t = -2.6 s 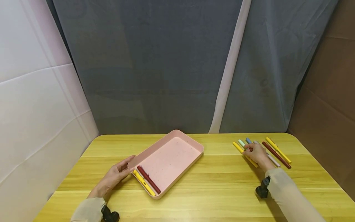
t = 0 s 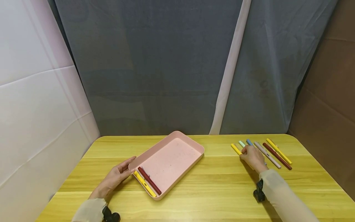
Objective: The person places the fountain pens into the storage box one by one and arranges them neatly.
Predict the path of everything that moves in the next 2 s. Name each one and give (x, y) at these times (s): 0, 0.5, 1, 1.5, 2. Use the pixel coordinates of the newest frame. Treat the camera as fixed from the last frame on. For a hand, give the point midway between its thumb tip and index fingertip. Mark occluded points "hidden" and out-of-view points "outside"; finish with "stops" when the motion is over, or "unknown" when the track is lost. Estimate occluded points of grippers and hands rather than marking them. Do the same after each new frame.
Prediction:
yellow fountain pen: (242, 155) (242, 155) (240, 154) (235, 148) (224, 145)
right hand: (233, 155) (233, 154) (232, 151) (226, 145) (215, 141)

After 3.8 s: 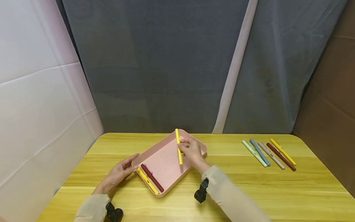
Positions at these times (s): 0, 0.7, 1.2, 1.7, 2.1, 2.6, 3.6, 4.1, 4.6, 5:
yellow fountain pen: (179, 147) (167, 156) (163, 162) (160, 168) (159, 171) (158, 173) stops
right hand: (171, 143) (159, 152) (154, 159) (152, 165) (151, 168) (150, 170) stops

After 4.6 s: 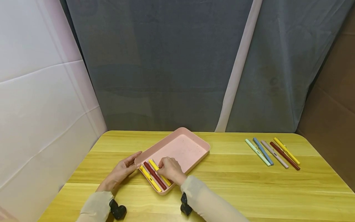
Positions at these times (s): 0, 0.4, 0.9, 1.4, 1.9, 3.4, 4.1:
right hand: (151, 170) (151, 170) (151, 169) (155, 163) (164, 157) (202, 148) (218, 147)

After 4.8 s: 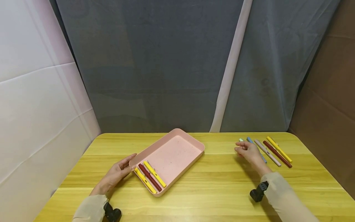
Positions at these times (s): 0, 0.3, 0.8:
right hand: (227, 145) (232, 145) (237, 145)

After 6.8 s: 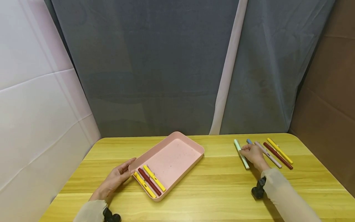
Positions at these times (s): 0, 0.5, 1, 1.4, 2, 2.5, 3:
mint green fountain pen: (241, 154) (232, 149) (223, 145) (215, 144) (206, 143) (197, 145) (190, 146)
right hand: (232, 151) (223, 144) (215, 141) (207, 140) (198, 140) (189, 141) (182, 142)

